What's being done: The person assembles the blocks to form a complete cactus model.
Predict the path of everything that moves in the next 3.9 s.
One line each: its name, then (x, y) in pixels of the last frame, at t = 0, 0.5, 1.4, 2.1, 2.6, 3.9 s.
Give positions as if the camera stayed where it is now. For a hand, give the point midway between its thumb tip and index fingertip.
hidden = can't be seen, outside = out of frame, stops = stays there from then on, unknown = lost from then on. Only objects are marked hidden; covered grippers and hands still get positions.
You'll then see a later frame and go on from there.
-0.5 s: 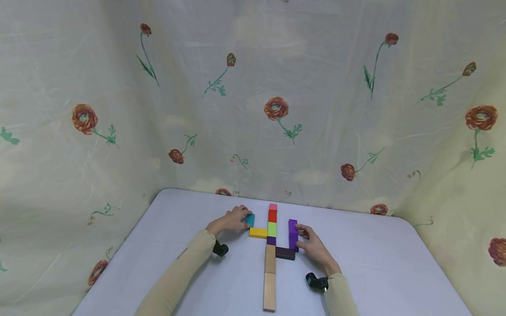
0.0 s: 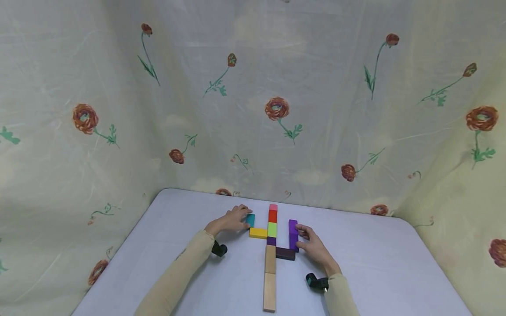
small lime green cube: hidden (211, 239) (211, 238) (217, 234) (225, 225) (249, 210)
left hand: (257, 215) (242, 213) (217, 232) (223, 228) (231, 220) (254, 205)

